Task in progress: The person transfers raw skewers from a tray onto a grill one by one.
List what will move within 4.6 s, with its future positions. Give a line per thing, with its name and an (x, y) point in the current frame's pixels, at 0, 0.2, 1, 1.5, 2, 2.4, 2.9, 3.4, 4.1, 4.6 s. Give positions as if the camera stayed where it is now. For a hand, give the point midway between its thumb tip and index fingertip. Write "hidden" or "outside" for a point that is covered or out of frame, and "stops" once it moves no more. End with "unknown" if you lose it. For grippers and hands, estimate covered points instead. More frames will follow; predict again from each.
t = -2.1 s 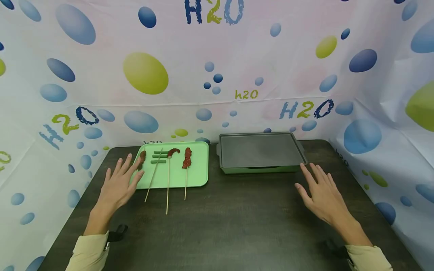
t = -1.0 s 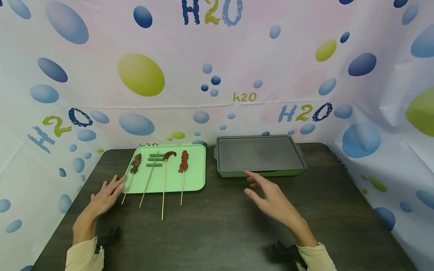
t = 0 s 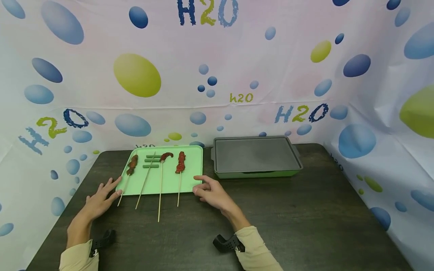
red meat skewer: (180, 165) (180, 165) (180, 165) (181, 166) (185, 162) (191, 159) (207, 155) (222, 152) stops
right hand: (193, 184) (192, 188) (182, 193) (183, 195) (190, 199) (197, 199) (213, 195) (228, 188) (231, 184) (233, 184)

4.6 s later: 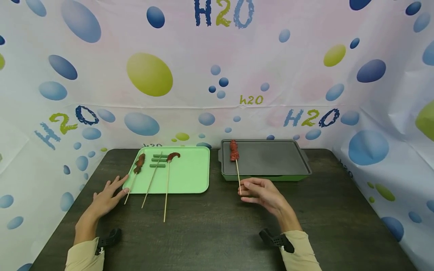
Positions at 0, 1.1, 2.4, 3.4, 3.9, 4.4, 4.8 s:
curled octopus tentacle skewer: (170, 159) (170, 159) (169, 161) (186, 151) (211, 144) (230, 139) (244, 139)
right hand: (241, 186) (191, 205) (165, 207) (193, 211) (217, 206) (240, 199) (256, 197)

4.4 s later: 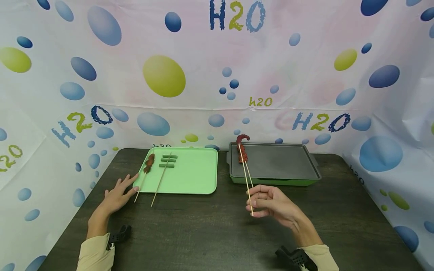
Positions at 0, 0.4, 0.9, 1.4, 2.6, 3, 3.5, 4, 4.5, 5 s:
curled octopus tentacle skewer: (239, 141) (253, 140) (258, 149) stops
right hand: (249, 200) (265, 198) (268, 200) (269, 198) (196, 204) (175, 198) (160, 196) (157, 193) (158, 195) (166, 202)

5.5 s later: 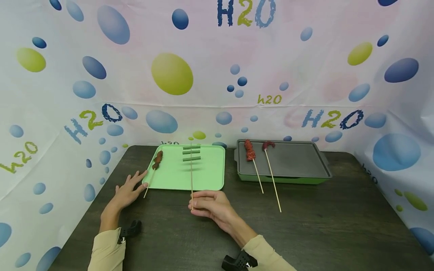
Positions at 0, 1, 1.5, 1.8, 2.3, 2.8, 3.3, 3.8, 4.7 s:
green bean skewer: (191, 154) (231, 146) (260, 142) (273, 141) (287, 146) (290, 151) stops
right hand: (191, 200) (237, 197) (268, 190) (282, 188) (298, 190) (302, 191) (305, 184) (286, 185) (210, 198)

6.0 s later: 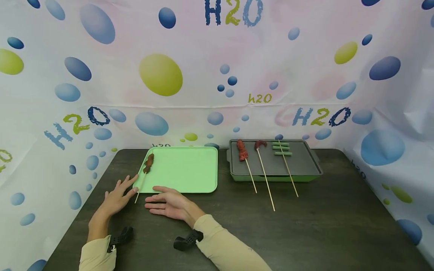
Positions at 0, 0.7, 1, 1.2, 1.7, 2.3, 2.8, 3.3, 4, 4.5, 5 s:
brown meat skewer: (149, 164) (149, 164) (150, 164) (150, 164) (151, 165) (156, 162) (169, 158) (187, 158) (217, 151) (239, 146) (272, 139)
right hand: (152, 192) (142, 191) (140, 191) (140, 191) (141, 194) (147, 198) (163, 198) (187, 199) (223, 197) (254, 190) (289, 183)

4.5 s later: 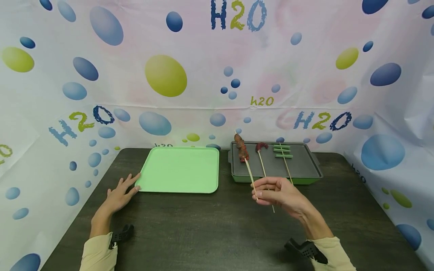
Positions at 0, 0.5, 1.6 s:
brown meat skewer: (241, 147) (274, 141) (302, 156)
right hand: (255, 191) (289, 184) (315, 190)

